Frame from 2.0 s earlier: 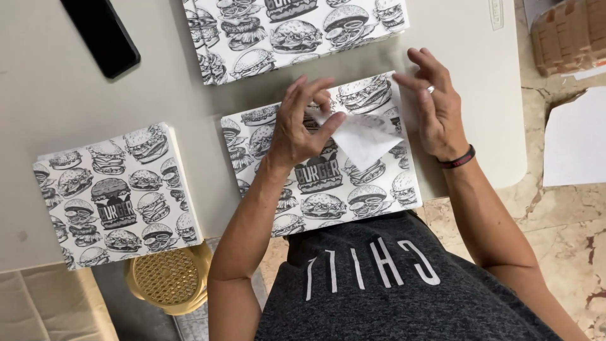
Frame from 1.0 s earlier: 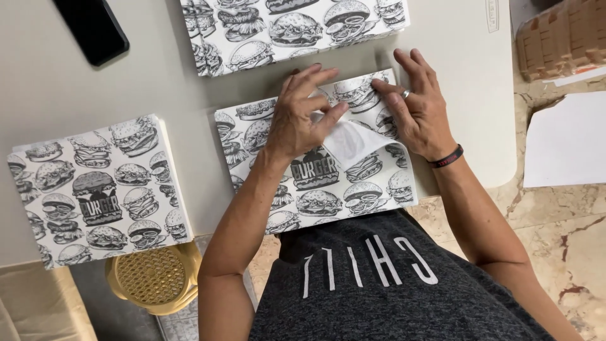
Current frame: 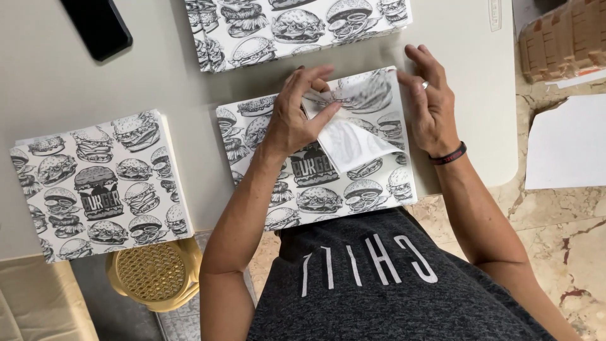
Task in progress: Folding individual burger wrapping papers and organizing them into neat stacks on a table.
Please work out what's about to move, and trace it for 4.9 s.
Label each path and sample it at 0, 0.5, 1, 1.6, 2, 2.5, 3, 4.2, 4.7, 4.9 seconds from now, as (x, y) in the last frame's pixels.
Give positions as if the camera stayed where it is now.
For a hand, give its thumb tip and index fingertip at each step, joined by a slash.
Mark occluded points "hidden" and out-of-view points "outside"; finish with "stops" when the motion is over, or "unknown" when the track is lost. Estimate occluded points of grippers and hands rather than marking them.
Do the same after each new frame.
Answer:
left hand: (335, 105)/(331, 77) (342, 104)/(332, 106) (337, 99)/(326, 119) (337, 103)/(332, 77) (343, 103)/(330, 112) (322, 91)/(326, 114) (348, 110)/(340, 82) (332, 94)/(325, 122) (347, 99)/(341, 79) (346, 98)/(340, 77)
right hand: (414, 85)/(391, 74) (396, 98)/(374, 83) (399, 92)/(377, 83) (413, 84)/(391, 74) (394, 95)/(375, 82) (404, 88)/(384, 75) (412, 85)/(389, 73) (406, 85)/(383, 73) (389, 96)/(382, 75) (386, 99)/(372, 80)

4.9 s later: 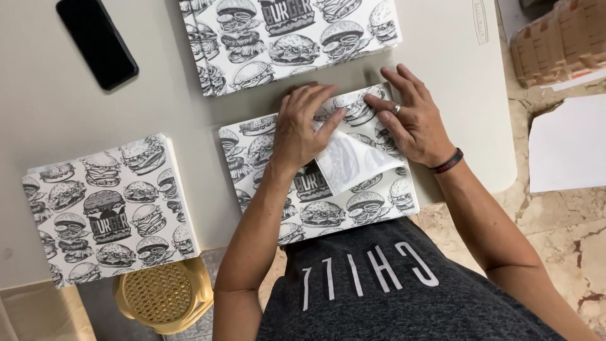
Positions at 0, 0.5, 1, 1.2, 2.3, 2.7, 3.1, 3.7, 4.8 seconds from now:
left hand: (343, 114)/(336, 93) (336, 110)/(326, 122) (328, 109)/(324, 130) (337, 113)/(324, 124) (334, 110)/(325, 123) (340, 109)/(333, 89) (331, 107)/(327, 128) (332, 109)/(322, 129) (342, 114)/(333, 104)
right hand: (382, 113)/(368, 95) (397, 102)/(376, 94) (408, 97)/(382, 90) (400, 100)/(378, 93) (410, 98)/(384, 90) (394, 107)/(373, 99) (413, 95)/(385, 91) (410, 95)/(383, 90) (397, 106)/(373, 97)

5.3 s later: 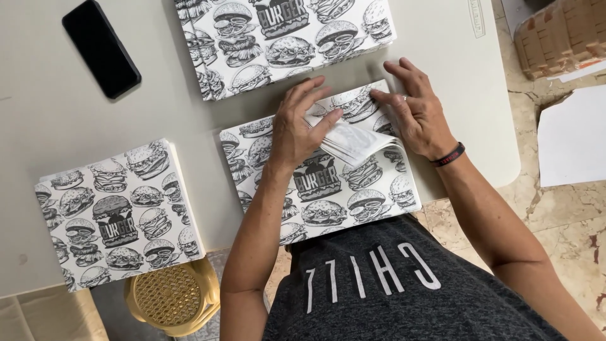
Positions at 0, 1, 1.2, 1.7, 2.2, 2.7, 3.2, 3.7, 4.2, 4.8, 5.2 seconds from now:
left hand: (338, 112)/(331, 90) (332, 110)/(325, 124) (331, 110)/(323, 119) (333, 112)/(323, 124) (339, 112)/(332, 96) (337, 111)/(329, 106) (316, 104)/(327, 113) (336, 115)/(339, 107) (325, 115)/(335, 102) (341, 120)/(336, 93) (334, 119)/(324, 128)
right hand: (395, 99)/(372, 93) (402, 97)/(377, 89) (399, 96)/(376, 90) (406, 94)/(379, 86) (393, 103)/(370, 96) (396, 98)/(374, 91) (409, 96)/(381, 89) (358, 188)/(345, 155) (385, 104)/(378, 94) (401, 106)/(378, 93) (398, 96)/(377, 93)

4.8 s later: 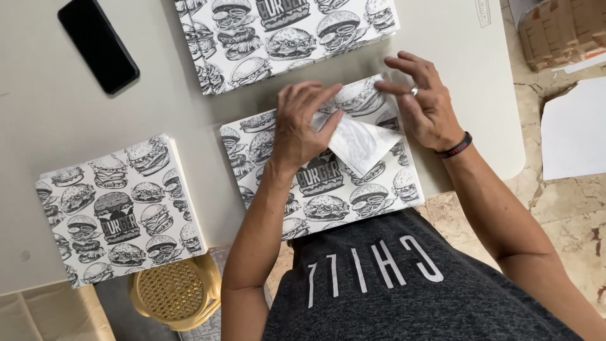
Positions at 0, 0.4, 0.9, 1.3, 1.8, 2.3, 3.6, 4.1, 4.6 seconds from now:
left hand: (342, 113)/(337, 85) (335, 111)/(326, 120) (342, 117)/(329, 100) (343, 109)/(325, 119) (338, 106)/(327, 122) (339, 113)/(327, 107) (336, 112)/(327, 111) (342, 111)/(329, 110) (342, 110)/(336, 91)
right hand: (404, 97)/(380, 84) (401, 87)/(379, 84) (413, 78)/(389, 72) (393, 94)/(375, 89) (400, 87)/(380, 82) (403, 81)/(383, 74) (409, 81)/(383, 78) (395, 95)/(375, 91) (378, 98)/(382, 100)

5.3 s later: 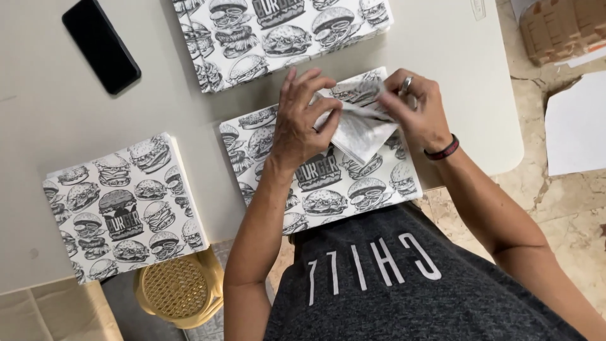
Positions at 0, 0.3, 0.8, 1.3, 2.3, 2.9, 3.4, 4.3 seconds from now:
left hand: (339, 111)/(339, 110) (331, 121)/(335, 121) (338, 109)/(343, 107) (342, 104)/(336, 71) (335, 108)/(326, 108) (341, 104)/(328, 119) (337, 101)/(329, 121) (339, 102)/(326, 117)
right hand: (371, 97)/(378, 98) (375, 95)/(378, 100) (372, 101)/(380, 103) (380, 108)/(363, 104) (393, 96)/(367, 84) (389, 94)/(369, 83) (397, 82)/(376, 77) (390, 88)/(368, 83)

